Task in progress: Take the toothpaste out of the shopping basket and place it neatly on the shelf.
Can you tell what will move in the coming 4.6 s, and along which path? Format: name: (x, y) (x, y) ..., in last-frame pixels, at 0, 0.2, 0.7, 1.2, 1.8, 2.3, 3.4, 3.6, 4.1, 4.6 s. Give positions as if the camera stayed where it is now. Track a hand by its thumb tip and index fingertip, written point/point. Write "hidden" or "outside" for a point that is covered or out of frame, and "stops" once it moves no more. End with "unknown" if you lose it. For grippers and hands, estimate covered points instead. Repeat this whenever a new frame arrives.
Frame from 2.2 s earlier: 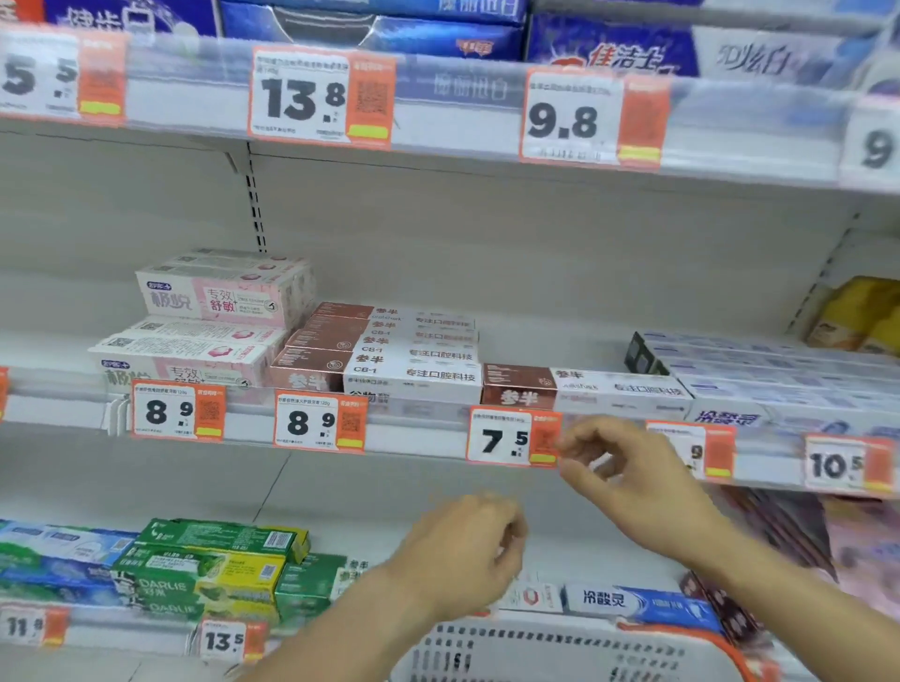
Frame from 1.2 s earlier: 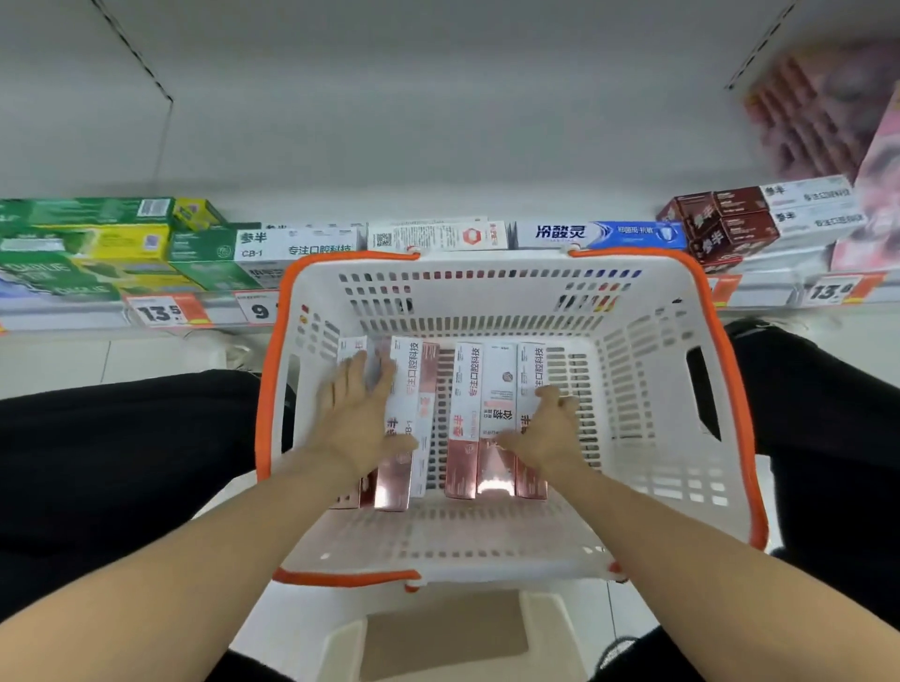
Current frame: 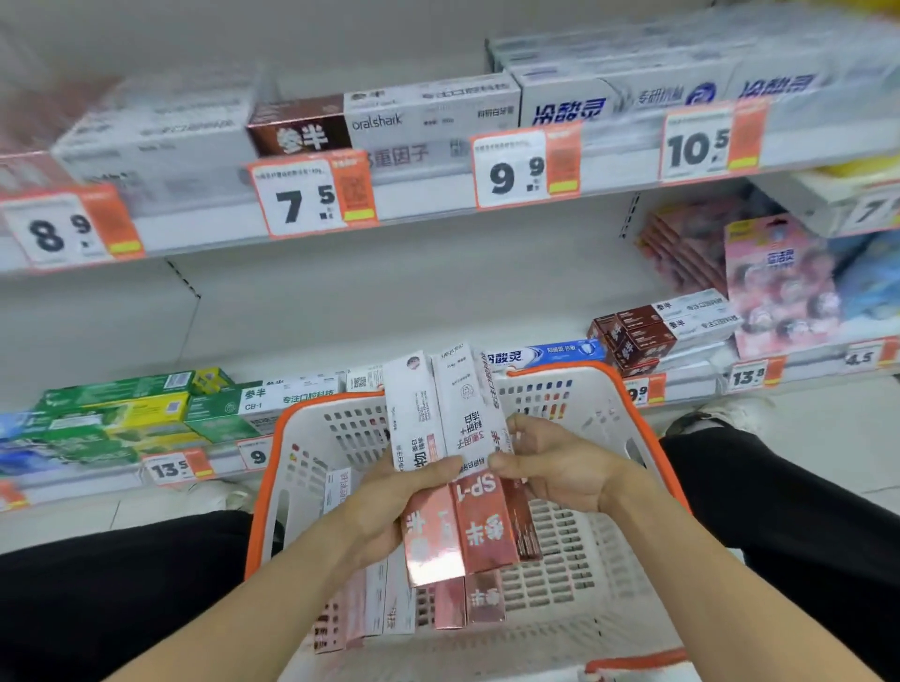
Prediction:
pink and white CB-1 toothpaste box: (423, 468) (411, 456) (351, 398) (254, 305) (61, 153) (94, 137) (154, 158) (156, 159) (153, 174) (148, 171)
red and white SP-1 toothpaste box: (482, 457) (479, 433) (444, 436) (447, 331) (342, 93) (382, 195) outside (396, 18) (420, 83) (428, 85)
right hand: (485, 473)/(478, 443) (475, 457)/(466, 403) (463, 425)/(467, 356) (488, 212)/(480, 178) (355, 51)/(406, 47) (322, 265)/(316, 153) outside (361, 4)/outside (383, 77)/(369, 35) (390, 68)/(369, 25)

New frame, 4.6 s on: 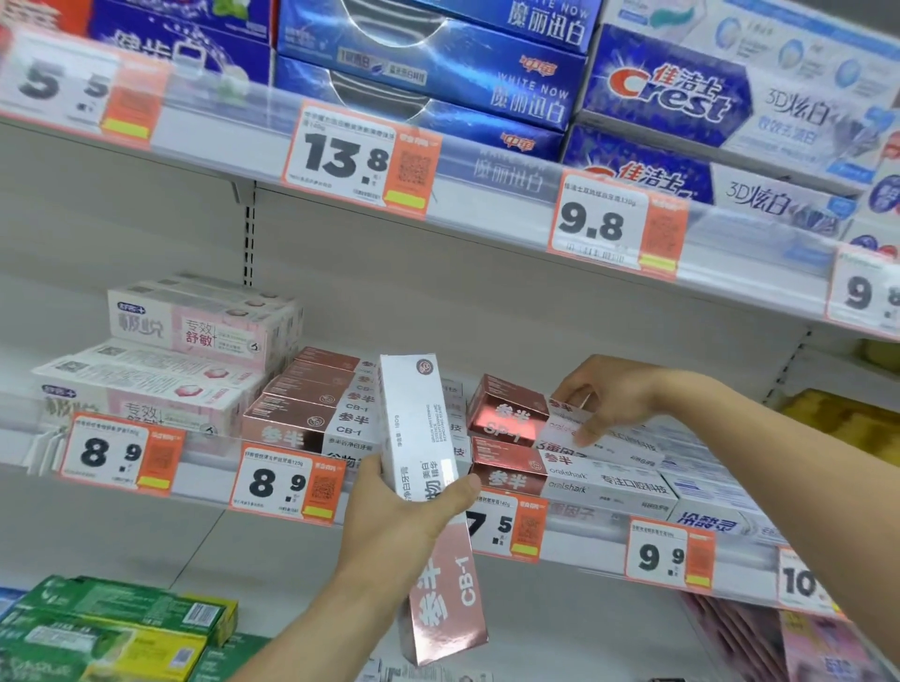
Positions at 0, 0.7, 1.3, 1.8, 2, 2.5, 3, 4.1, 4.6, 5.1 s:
pink and white CB-1 toothpaste box: (432, 506) (420, 506) (363, 471) (370, 474) (384, 476) (419, 479) (424, 487) (460, 506) (446, 447) (414, 340)
red and white SP-1 toothpaste box: (562, 429) (560, 449) (548, 448) stops
red and white SP-1 toothpaste box: (360, 364) (360, 364) (401, 375) (460, 389) (490, 389) (544, 412) (549, 415) hidden hidden (503, 416)
left hand: (483, 482)/(428, 458) (474, 480)/(419, 455) (381, 453)/(346, 433) (384, 457)/(358, 431) (396, 456)/(369, 429) (431, 464)/(402, 431) (434, 473)/(406, 439) (477, 524)/(469, 453) (395, 499)/(367, 436) (402, 446)/(388, 396)
right hand: (576, 443)/(553, 399) (557, 453)/(540, 436) (421, 374)/(420, 364) (504, 388)/(497, 380) (493, 390)/(489, 364) (547, 420)/(537, 402) (563, 425)/(547, 403) (485, 412)/(470, 367) (526, 462)/(510, 403) (452, 353)/(465, 326)

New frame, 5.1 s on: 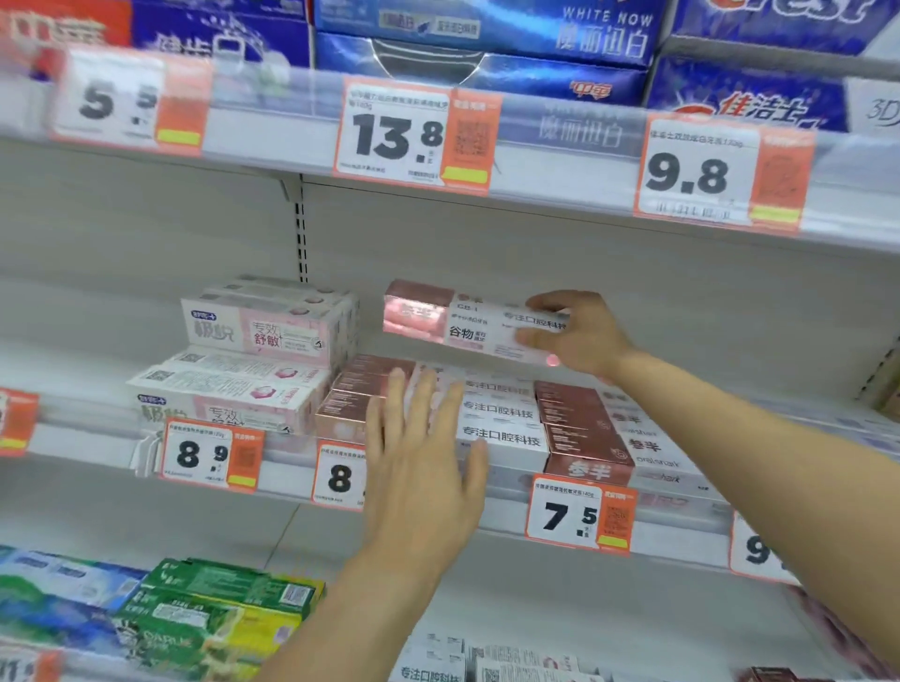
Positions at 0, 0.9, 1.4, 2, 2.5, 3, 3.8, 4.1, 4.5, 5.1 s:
pink and white CB-1 toothpaste box: (475, 325) (446, 358) stops
left hand: (474, 438)/(454, 386) (470, 464)/(469, 417) (471, 453)/(470, 416) (583, 503)/(587, 498) outside outside outside outside outside outside
right hand: (516, 334)/(526, 305) (503, 368)/(492, 361) (503, 372)/(496, 365) (682, 584)/(672, 569) outside outside outside outside outside outside

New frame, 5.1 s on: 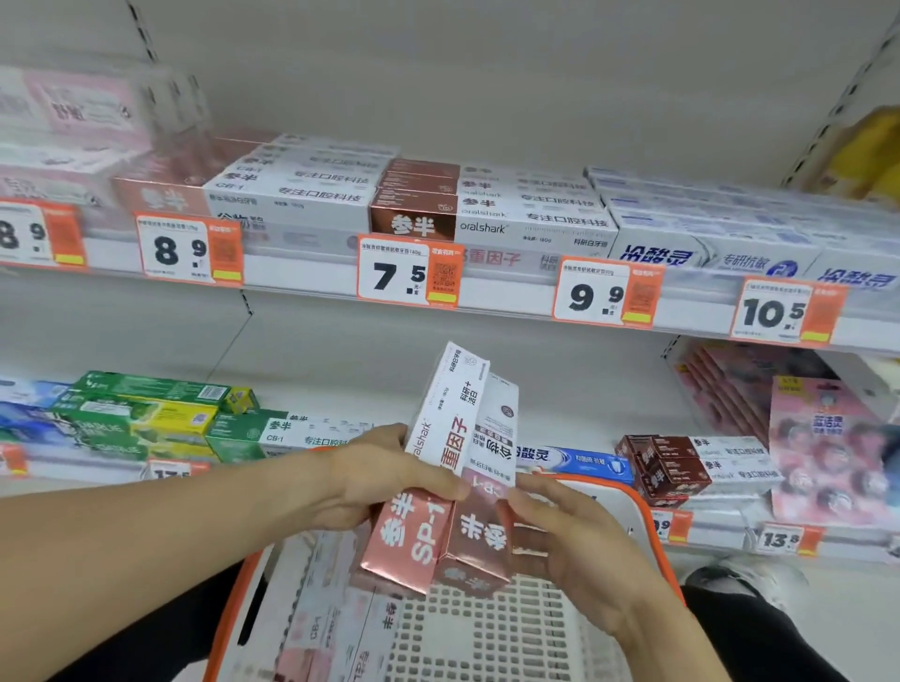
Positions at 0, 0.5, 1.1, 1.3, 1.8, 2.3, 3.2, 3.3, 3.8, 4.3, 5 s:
red and white SP-1 toothpaste box: (427, 468) (360, 521) (335, 464) (333, 463) (289, 440) (72, 441) (87, 271) (84, 280) (104, 274) (118, 300) (168, 147)
pink and white CB-1 toothpaste box: (485, 481) (427, 564) (468, 501) (470, 492) (468, 471) (358, 198) (293, 113) (296, 116) (294, 113) (233, 78) (233, 78)
left hand: (459, 507)/(461, 469) (385, 559)/(388, 515) (377, 492)/(372, 472) (375, 491)/(375, 473) (344, 453)/(352, 449) (127, 479)/(170, 398) (146, 336)/(143, 241) (140, 342)/(137, 247) (147, 334)/(151, 244) (132, 351)/(168, 284) (151, 108)/(115, 60)
right hand: (503, 498)/(486, 484) (502, 492)/(498, 466) (532, 482)/(520, 491) (516, 516)/(511, 496) (520, 526)/(535, 468) (456, 263)/(468, 212) (325, 125)/(358, 90) (328, 129)/(361, 93) (330, 128)/(362, 82) (255, 251)/(225, 211) (275, 223)/(259, 152)

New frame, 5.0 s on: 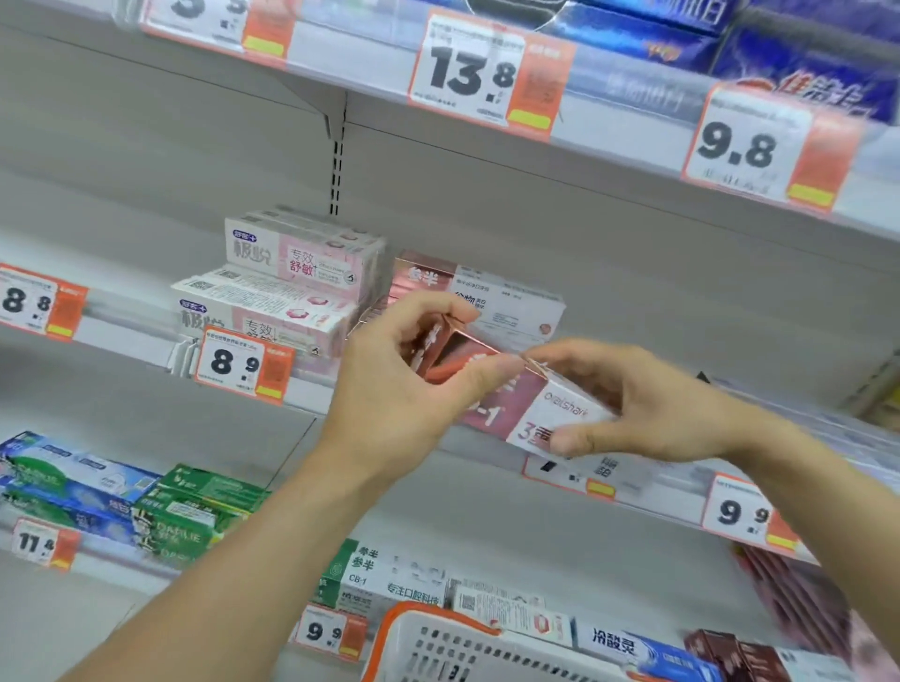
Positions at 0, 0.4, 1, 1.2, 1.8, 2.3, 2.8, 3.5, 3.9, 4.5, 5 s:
red and white SP-1 toothpaste box: (517, 394) (654, 321) (657, 333) (636, 337) (626, 344) (620, 341) (622, 353) (623, 353) (601, 358) stops
left hand: (520, 368)/(479, 317) (535, 386)/(519, 325) (547, 413)/(536, 385) (542, 413)/(540, 379) (536, 414)/(536, 380) (535, 415)/(536, 380) (532, 419)/(536, 380) (538, 414)/(535, 380) (581, 441)/(585, 416) outside outside
right hand: (550, 445)/(519, 368) (671, 352)/(661, 297) (660, 353)/(646, 309) (639, 360)/(622, 323) (625, 360)/(614, 326) (614, 353)/(606, 324) (612, 364)/(604, 344) (633, 357)/(635, 350) (676, 409)/(670, 390) outside outside

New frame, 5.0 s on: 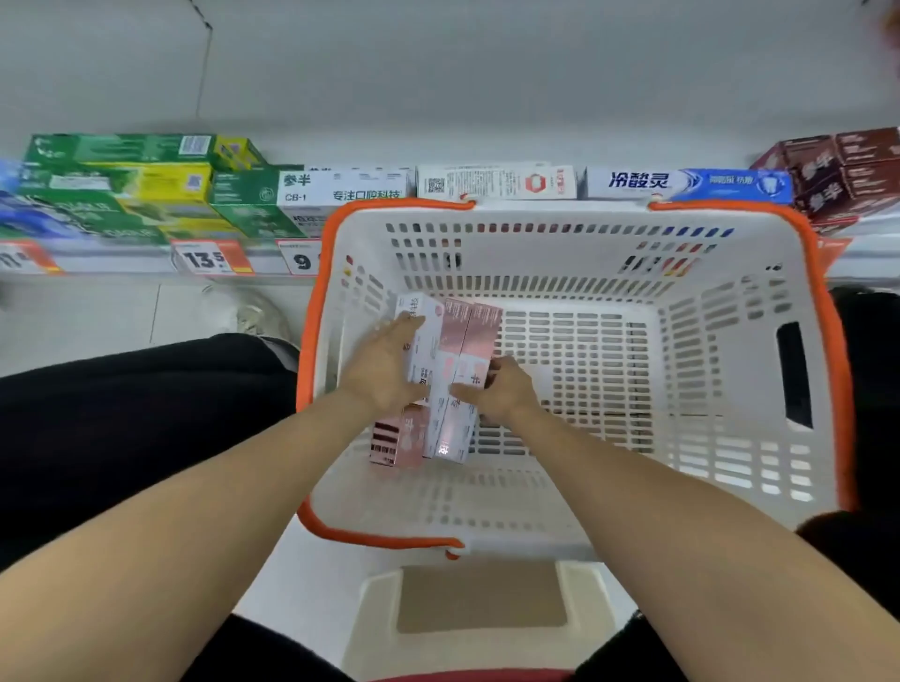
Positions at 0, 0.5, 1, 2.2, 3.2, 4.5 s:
pink and white CB-1 toothpaste box: (404, 380) (466, 393) (515, 407) hidden hidden hidden
pink and white CB-1 toothpaste box: (467, 382) (535, 378) (589, 412) hidden hidden hidden
left hand: (423, 388)/(417, 314) (460, 428)/(438, 372) (470, 400)/(451, 365) (423, 157)/(388, 49) unknown
right hand: (451, 392)/(484, 370) (508, 382)/(540, 363) (526, 403)/(528, 390) (481, 136)/(426, 78) unknown

